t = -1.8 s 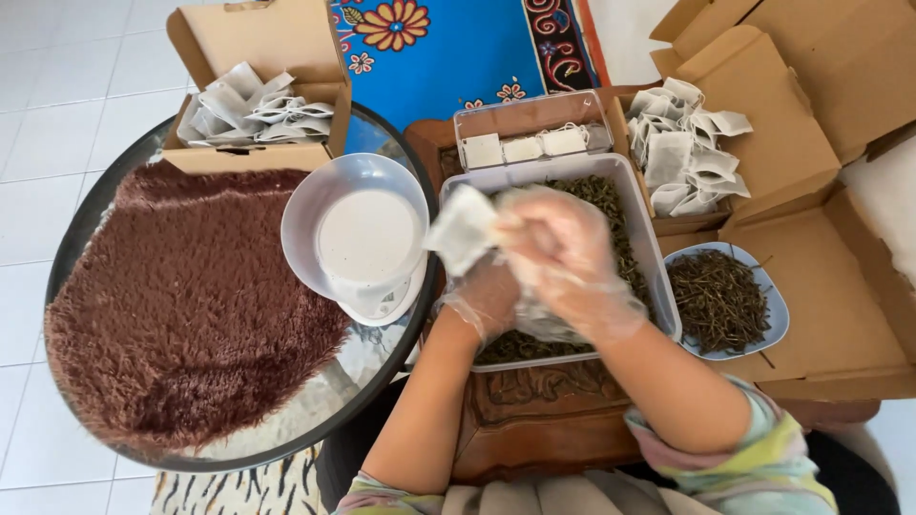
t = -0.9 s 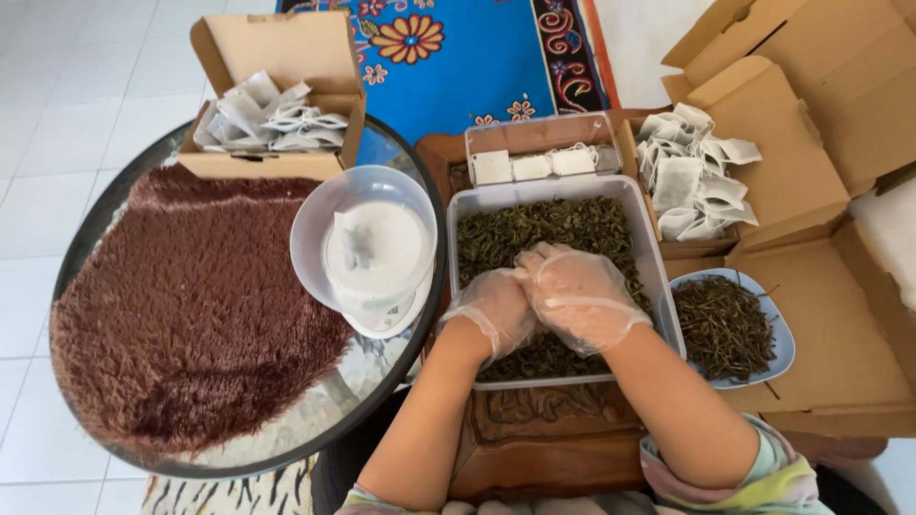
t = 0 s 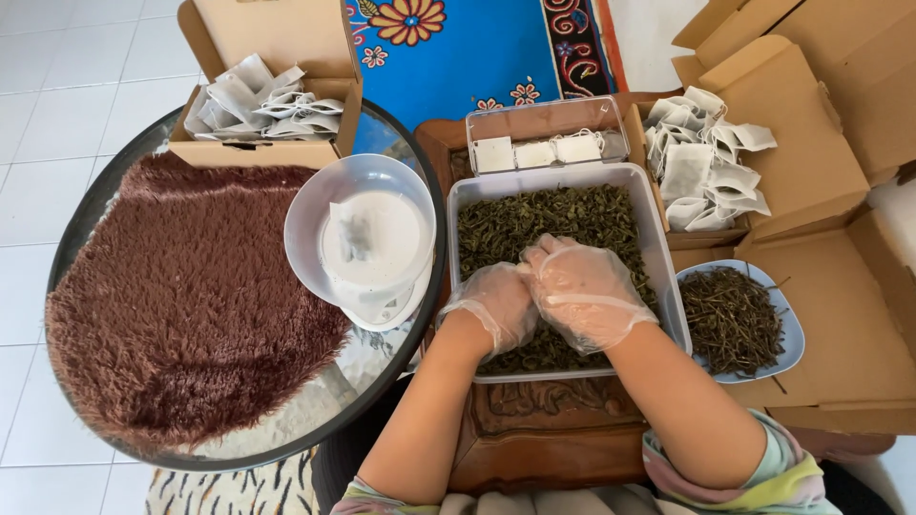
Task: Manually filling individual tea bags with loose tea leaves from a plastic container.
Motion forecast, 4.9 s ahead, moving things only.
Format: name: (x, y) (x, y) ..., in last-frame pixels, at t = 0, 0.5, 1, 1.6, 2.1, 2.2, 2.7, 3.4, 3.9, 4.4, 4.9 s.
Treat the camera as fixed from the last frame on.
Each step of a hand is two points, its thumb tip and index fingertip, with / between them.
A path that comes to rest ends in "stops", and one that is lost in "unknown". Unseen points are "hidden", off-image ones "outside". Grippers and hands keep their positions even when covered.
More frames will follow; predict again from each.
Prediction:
white drawstring tea bag: (494, 154) (494, 154) (494, 154) (494, 154) (494, 154) (494, 154) (490, 149) (494, 147) (496, 145) (494, 139) (498, 124)
left hand: (533, 308)/(514, 315) (531, 317)/(516, 319) (521, 294)/(519, 286) (512, 303)/(505, 297) (511, 292)/(505, 299) (515, 290)/(507, 296) (535, 295)/(517, 294) stops
right hand: (529, 283)/(544, 271) (546, 292)/(555, 285) (558, 293)/(571, 309) (546, 251)/(542, 255) (495, 159)/(488, 141) (496, 169)/(495, 149) (489, 165)/(488, 140) (497, 130)/(491, 128) (500, 129)/(500, 126) (499, 123)/(502, 119) (519, 101)/(513, 102)

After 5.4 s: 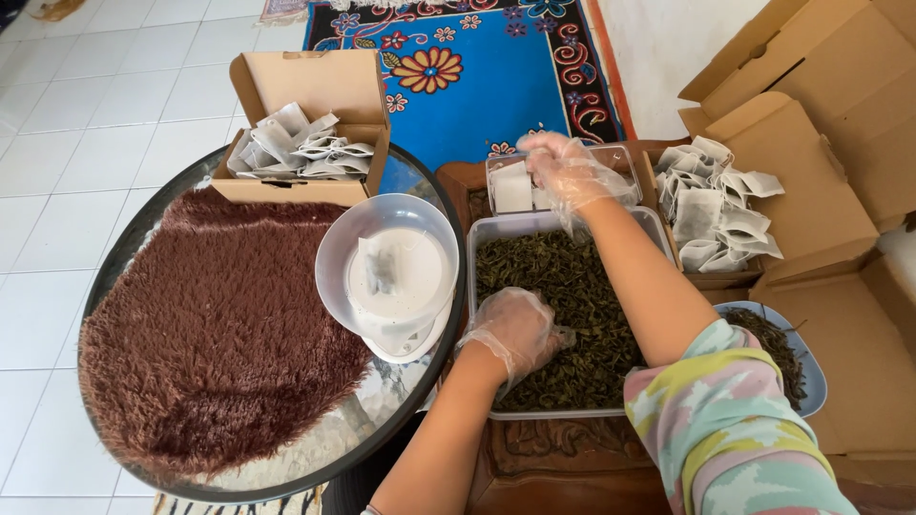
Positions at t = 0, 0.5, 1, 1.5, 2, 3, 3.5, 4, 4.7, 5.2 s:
white drawstring tea bag: (511, 182) (506, 190) (512, 194) (510, 181) (512, 165) (553, 282) (591, 254) (561, 283) (565, 292) (565, 294)
left hand: (556, 337)/(536, 331) (553, 338)/(534, 332) (555, 338)/(535, 333) (551, 338)/(533, 335) (562, 343)/(537, 329) (547, 297)/(545, 281) (547, 287)/(538, 292) (561, 298)/(550, 308) (563, 298)/(556, 319) (571, 310)/(555, 321)
right hand: (534, 159)/(521, 150) (516, 201)/(507, 183) (513, 192)/(510, 185) (520, 174)/(516, 161) (532, 171)/(510, 154) (586, 279)/(581, 265) (608, 269)/(613, 270) (566, 309)/(560, 308) (560, 313)/(555, 309) (566, 305)/(562, 303)

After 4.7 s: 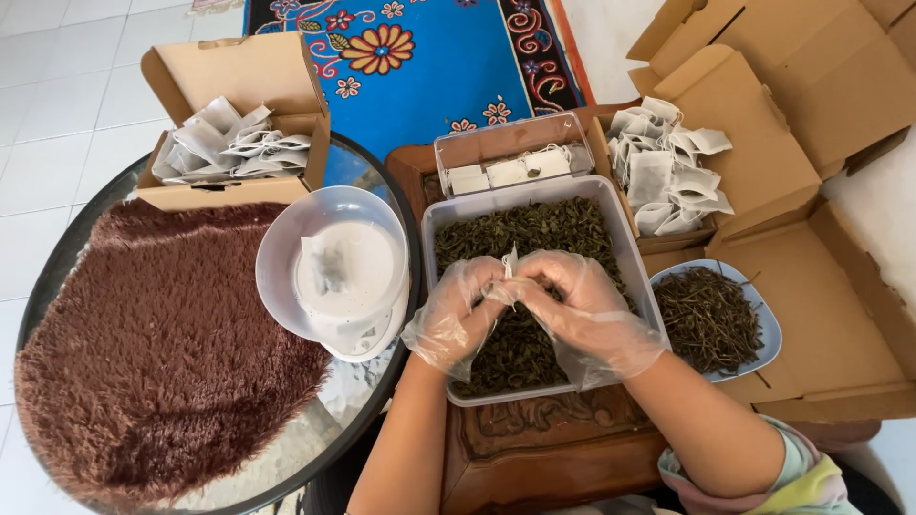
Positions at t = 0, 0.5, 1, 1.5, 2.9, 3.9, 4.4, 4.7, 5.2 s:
white drawstring tea bag: (510, 270) (511, 273) (508, 270) (515, 268) (510, 282) (515, 314) (497, 288) (496, 298) (498, 289)
left hand: (513, 276)/(507, 298) (521, 288)/(507, 301) (520, 285)/(506, 304) (522, 290)/(506, 305) (508, 279)/(505, 296) (525, 330)/(514, 318) (510, 299)/(502, 291) (513, 294)/(496, 300) (513, 292)/(501, 292)
right hand: (512, 292)/(507, 288) (519, 282)/(515, 281) (519, 285)/(512, 281) (522, 283)/(518, 283) (512, 307)/(516, 290) (529, 335)/(532, 313) (536, 357)/(532, 307) (535, 342)/(532, 317) (547, 281)/(531, 245)

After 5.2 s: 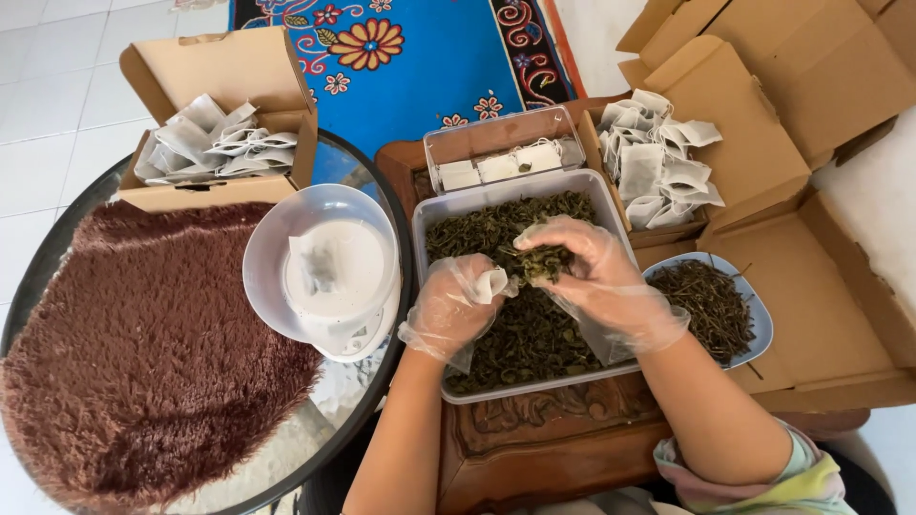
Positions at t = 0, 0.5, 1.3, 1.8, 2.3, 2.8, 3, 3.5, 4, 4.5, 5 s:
white drawstring tea bag: (490, 285) (490, 291) (488, 288) (481, 287) (482, 284) (484, 285) (483, 284) (485, 288) (499, 276) (495, 277) (528, 274)
clump of dried tea leaves: (540, 262) (527, 265) (515, 282) (493, 287) (491, 281) hidden hidden hidden hidden hidden hidden
left hand: (505, 287)/(493, 288) (509, 300)/(499, 289) (507, 300)/(501, 290) (502, 296)/(499, 288) (500, 298)/(498, 284) (517, 297)/(502, 285) (514, 292)/(505, 285) (513, 300)/(501, 288) (514, 289)/(510, 275) (514, 289)/(511, 268) (519, 293)/(489, 220)
right hand: (538, 275)/(521, 240) (533, 285)/(515, 241) (524, 276)/(525, 266) (505, 297)/(497, 281) (500, 302)/(501, 272) (494, 305)/(508, 283) (506, 290)/(513, 281) (497, 298)/(492, 284) (521, 273)/(518, 268) (524, 269)/(515, 261) (540, 271)/(535, 259)

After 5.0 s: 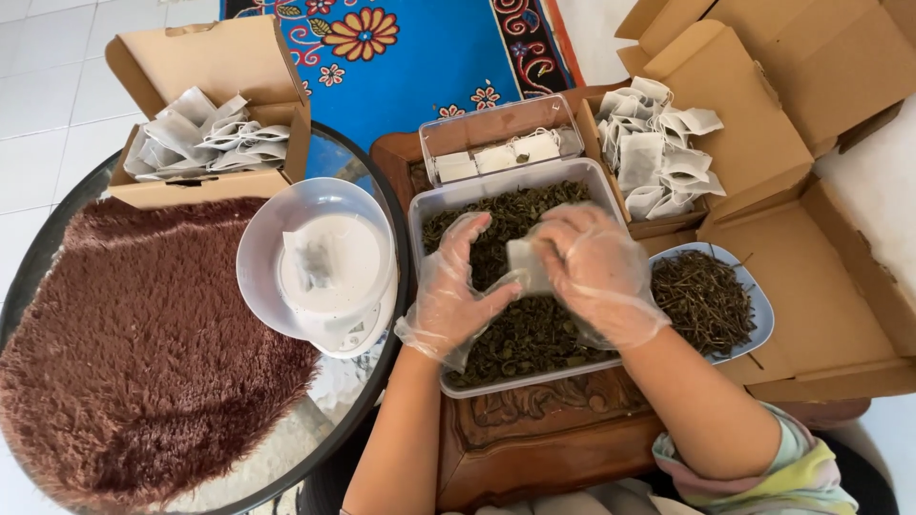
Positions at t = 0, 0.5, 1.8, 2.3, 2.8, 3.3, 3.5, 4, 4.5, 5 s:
white drawstring tea bag: (528, 266) (492, 287) (480, 269) (493, 278) (492, 278) (494, 278) (491, 280) (480, 265) (464, 260) (476, 268)
pinch of dried tea leaves: hidden hidden (549, 242) (532, 262) (528, 264) (518, 271) hidden hidden hidden hidden
left hand: (519, 285)/(488, 211) (515, 299)/(511, 245) (505, 270)/(490, 272) (515, 285)/(498, 284) (514, 280)/(502, 281) (512, 286)/(504, 281) (509, 286)/(501, 281) (506, 274)/(501, 272) (495, 260)/(495, 262) (504, 269)/(491, 269)
right hand: (540, 263)/(535, 250) (509, 287)/(498, 285) (541, 263)/(529, 241) (537, 275)/(525, 251) (531, 275)/(513, 243) (532, 277)/(519, 255) (521, 279)/(507, 266) (539, 264)/(525, 248) (500, 373)/(477, 343) (519, 300)/(505, 296)

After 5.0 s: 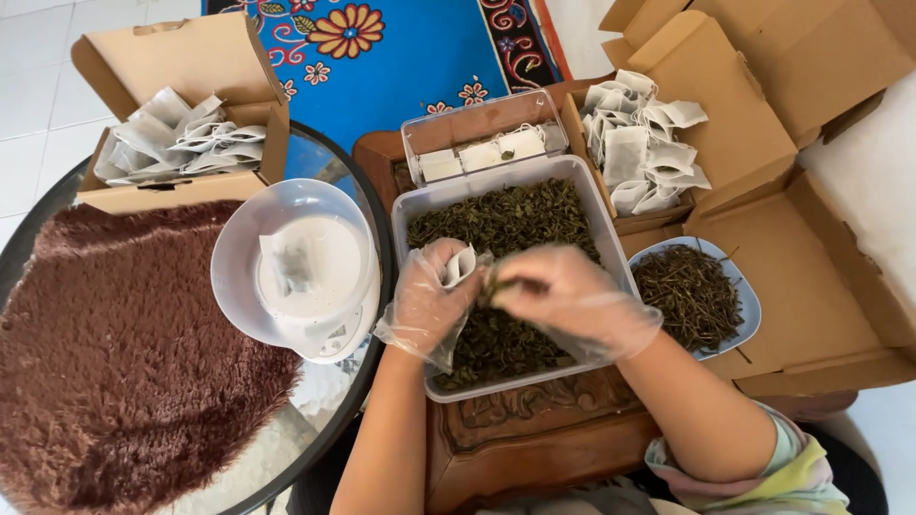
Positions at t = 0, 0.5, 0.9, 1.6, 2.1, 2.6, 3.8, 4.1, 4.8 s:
white drawstring tea bag: (458, 267) (472, 278) (472, 277) (472, 275) (477, 284) (478, 283) (473, 282) (473, 279) (475, 266)
pinch of dried tea leaves: (497, 285) (504, 266) (503, 267) (493, 268) hidden hidden hidden hidden hidden
left hand: (486, 268)/(473, 268) (494, 289)/(485, 281) (496, 286)/(488, 278) (492, 283)/(486, 280) (498, 290)/(490, 287) (494, 290)/(490, 284) (500, 287)/(488, 286) (503, 285)/(489, 284) (494, 276)/(493, 258)
right hand: (502, 299)/(487, 296) (502, 276)/(497, 261) (512, 279)/(497, 251) (505, 272)/(496, 256) (499, 275)/(507, 256) (502, 276)/(499, 260) (524, 269)/(491, 272) (519, 271)/(490, 274) (494, 273)/(492, 264)

